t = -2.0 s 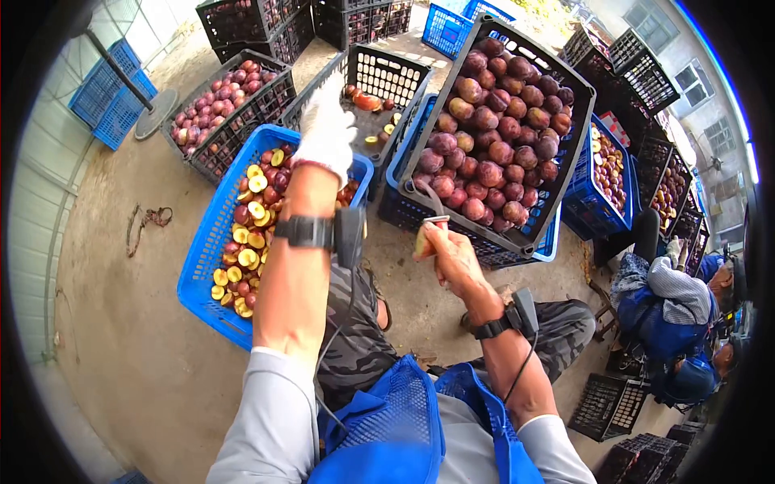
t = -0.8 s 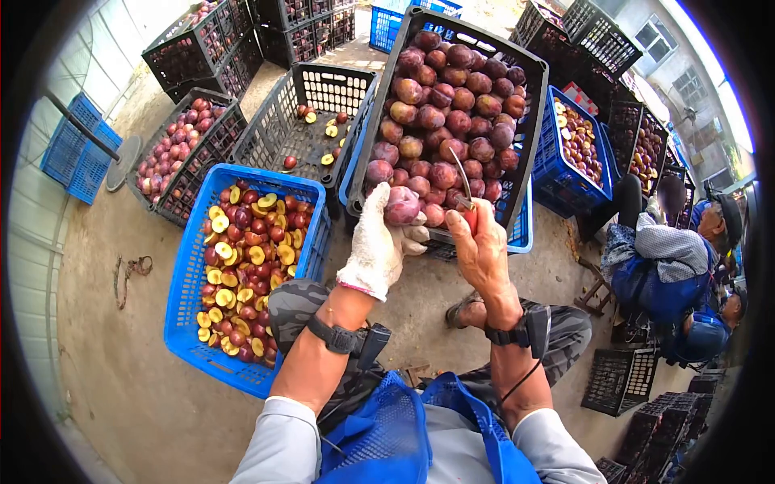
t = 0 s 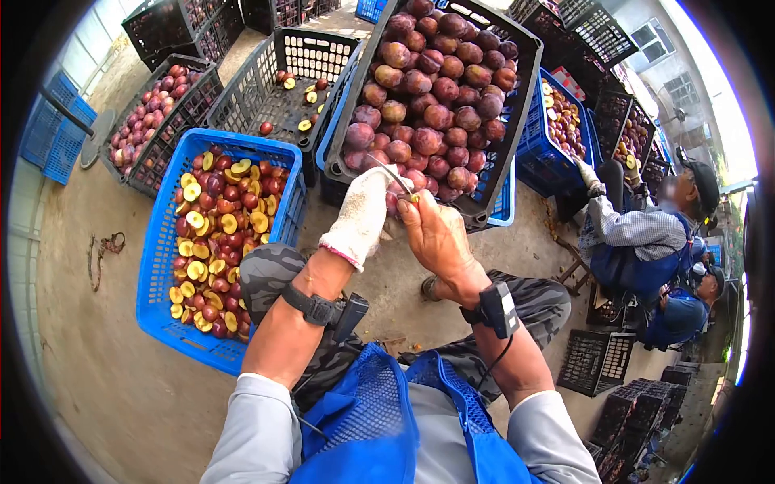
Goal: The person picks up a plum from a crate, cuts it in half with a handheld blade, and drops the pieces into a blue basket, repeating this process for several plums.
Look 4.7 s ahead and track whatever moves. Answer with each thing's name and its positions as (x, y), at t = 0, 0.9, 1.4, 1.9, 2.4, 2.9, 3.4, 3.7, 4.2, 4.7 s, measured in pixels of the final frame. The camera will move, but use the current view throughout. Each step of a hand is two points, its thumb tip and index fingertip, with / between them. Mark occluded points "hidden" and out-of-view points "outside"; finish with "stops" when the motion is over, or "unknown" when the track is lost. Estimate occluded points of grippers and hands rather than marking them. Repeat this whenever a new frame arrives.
curved knife with red handle: (407, 190) (408, 215) (402, 225) (429, 205) (443, 230) (440, 270) (498, 186) (471, 189) (449, 176) (410, 95)
red-purple plum: (395, 200) (388, 201) (390, 208) (406, 194) (434, 210) (423, 277) (446, 207) (444, 206) (437, 200) (281, 167)
left hand: (391, 169)/(406, 179) (358, 153)/(405, 188) (363, 153)/(410, 199) (399, 184)/(412, 174) (437, 208)/(441, 193) (429, 299)/(446, 243) (437, 182)/(463, 187) (450, 192)/(446, 181) (425, 170)/(439, 180) (253, 160)/(293, 151)
right hand: (404, 207)/(416, 210) (408, 236)/(416, 243) (397, 239)/(403, 244) (434, 220)/(441, 246) (436, 235)/(417, 257) (443, 279)/(468, 291) (484, 208)/(489, 206) (453, 200)/(440, 209) (424, 195)/(445, 202) (405, 96)/(389, 128)

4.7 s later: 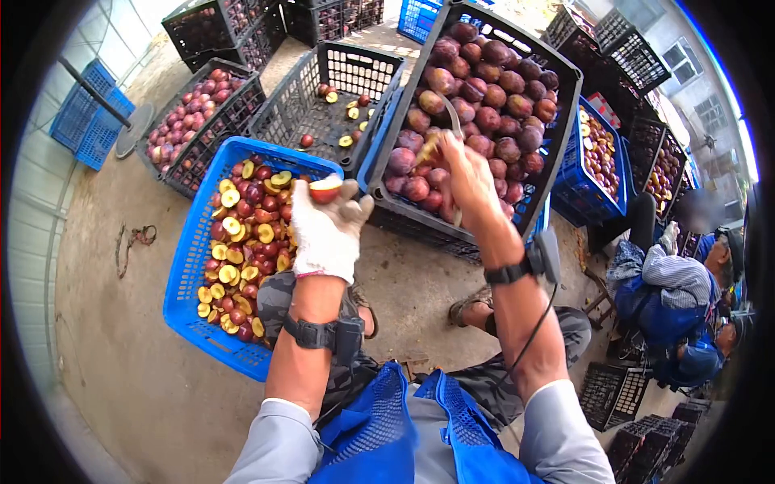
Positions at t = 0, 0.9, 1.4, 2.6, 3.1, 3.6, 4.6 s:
curved knife with red handle: (455, 131) (453, 180) (454, 212) (440, 213) (435, 222) (423, 237) (438, 232)
red-purple plum: hidden (423, 201) (436, 216) (418, 217) (417, 221) (415, 224) (426, 213)
left hand: (297, 181)/(338, 175) (391, 178)/(431, 181) (420, 183)/(449, 200) (408, 181)/(433, 185) (405, 190)/(429, 188) (414, 195)/(428, 194) (400, 182)/(433, 185)
right hand: (450, 132)/(433, 162) (431, 214)/(430, 191) (452, 230)/(461, 214) (441, 231)/(443, 227) (431, 238)/(437, 235) (422, 246)/(432, 244) (434, 251)/(437, 252)

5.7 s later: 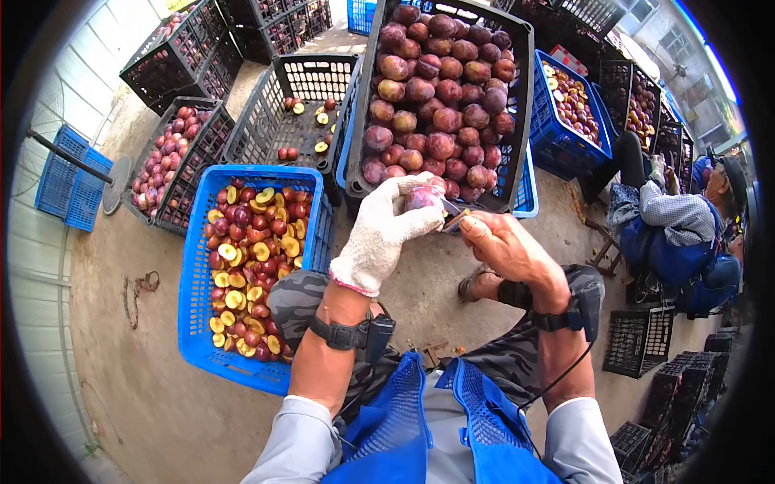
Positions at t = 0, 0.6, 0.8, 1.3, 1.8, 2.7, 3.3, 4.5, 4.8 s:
curved knife with red handle: (453, 217) (465, 235) (470, 247) (573, 188) (478, 168) (522, 138) (398, 19) (436, 196) (426, 203)
red-purple plum: (423, 203) (454, 213) (447, 237) (464, 217) (454, 187) (472, 186) (316, 73) hidden hidden
left hand: (428, 207)/(424, 178) (453, 215)/(453, 189) (446, 247)/(452, 210) (449, 203)/(473, 199) (449, 198)/(437, 180) (437, 163)/(461, 182) (254, 200)/(285, 179) (387, 173)/(418, 178) (387, 176)/(412, 177)
right hand: (462, 223)/(466, 240) (472, 238)/(465, 264) (479, 251)/(485, 264) (544, 206)/(545, 211) (468, 189)/(450, 190) (497, 157)/(479, 172) (383, 40)/(386, 57) (437, 215)/(437, 220) (424, 219)/(435, 224)

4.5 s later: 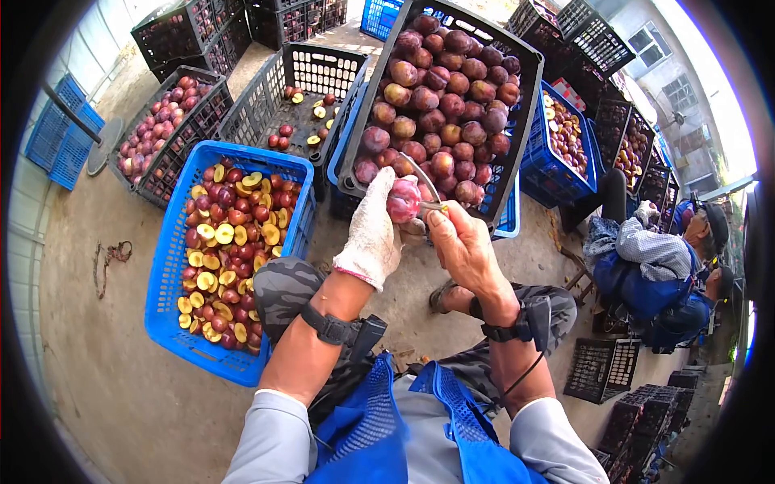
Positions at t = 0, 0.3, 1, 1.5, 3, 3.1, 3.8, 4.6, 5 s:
curved knife with red handle: (432, 200) (422, 205) (436, 204) (454, 180) (436, 217) (446, 227) (459, 246) (597, 214) (513, 221)
red-purple plum: (403, 201) (407, 206) (414, 210) (395, 209) (422, 202) (429, 215) (453, 225) (488, 255) (489, 248)
left hand: (387, 170)/(415, 180) (387, 174)/(409, 179) (396, 191)/(421, 184) (379, 183)/(403, 193) (407, 185)/(426, 178) (424, 204)/(436, 190) (452, 223)/(457, 207) (493, 259)/(502, 237) (482, 219)/(494, 219)
right hand: (431, 217)/(429, 222) (418, 219)/(427, 226) (432, 218)/(425, 240) (459, 199)/(471, 202) (432, 230)/(430, 230) (446, 241)/(440, 249) (455, 251)/(439, 270) (565, 246)/(562, 253) (501, 242)/(493, 245)

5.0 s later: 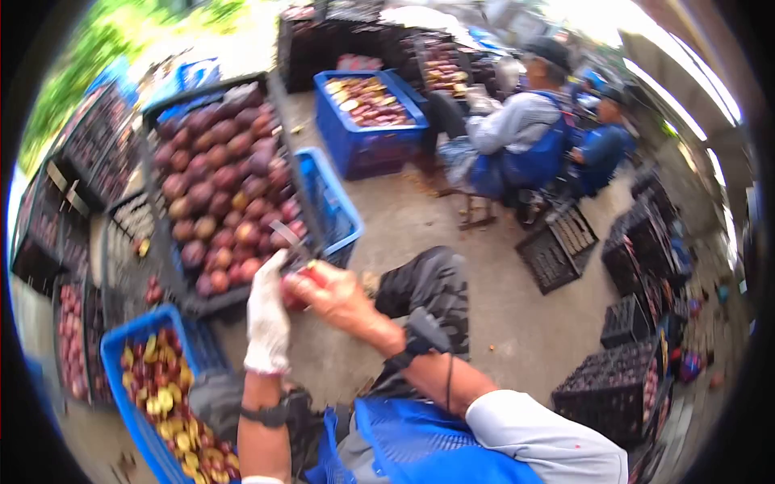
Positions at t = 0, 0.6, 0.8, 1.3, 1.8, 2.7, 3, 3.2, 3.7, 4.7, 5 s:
curved knife with red handle: (297, 250) (259, 275) (269, 282) (299, 309) (364, 260) (217, 199) (232, 207) (213, 253) (225, 291) (231, 307) (257, 283)
red-purple plum: (297, 288) (266, 295) (275, 298) (291, 301) (349, 302) (132, 270) hidden hidden hidden hidden hidden
red-purple plum: hidden hidden hidden hidden hidden hidden (230, 236) (216, 275) (225, 298) (235, 298) (223, 301)
left hand: (271, 271)/(288, 259) (250, 286)/(259, 285) (277, 293)/(284, 293) (276, 277)/(292, 287) (313, 295)/(333, 290) (149, 318)/(162, 303) (190, 288)/(208, 280) (190, 286)/(216, 271) (195, 289)/(214, 272) (207, 289)/(231, 281) (192, 291)/(223, 278)
right hand: (294, 280)/(300, 282) (256, 295)/(265, 294) (266, 300)/(271, 294) (292, 318)/(280, 288) (358, 268)/(342, 303) (208, 220)/(230, 213) (227, 241)/(236, 230) (215, 290)/(214, 258) (233, 306)/(243, 300) (241, 309)/(249, 301) (265, 291)/(271, 295)

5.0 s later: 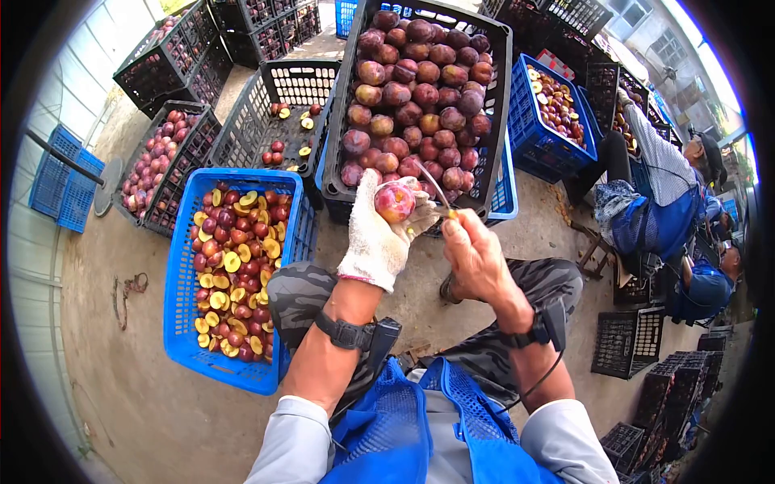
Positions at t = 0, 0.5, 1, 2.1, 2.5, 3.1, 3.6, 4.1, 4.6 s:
curved knife with red handle: (446, 206) (420, 220) (428, 211) (442, 254) (449, 302) (463, 207) (445, 173) (428, 155) (368, 155)
red-purple plum: (395, 201) (404, 205) (418, 187) (413, 243) (441, 314) (444, 234) (425, 205) (316, 194) (255, 134)
cut plum half: hidden hidden hidden hidden hidden hidden hidden (410, 192) (356, 195)
left hand: (367, 174)/(409, 181) (368, 174)/(419, 187) (396, 174)/(424, 167) (419, 251)/(420, 223) (445, 332)/(449, 304) (435, 213)/(440, 211) (404, 188)/(416, 192) (297, 183)/(341, 179) (223, 141)/(248, 136)
right hand: (452, 218)/(450, 225) (424, 239)/(427, 236) (431, 218)/(425, 227) (442, 263)/(443, 278) (461, 303)/(472, 298) (449, 221)/(441, 219) (409, 200)/(422, 195) (420, 167)/(411, 181) (352, 173)/(354, 191)

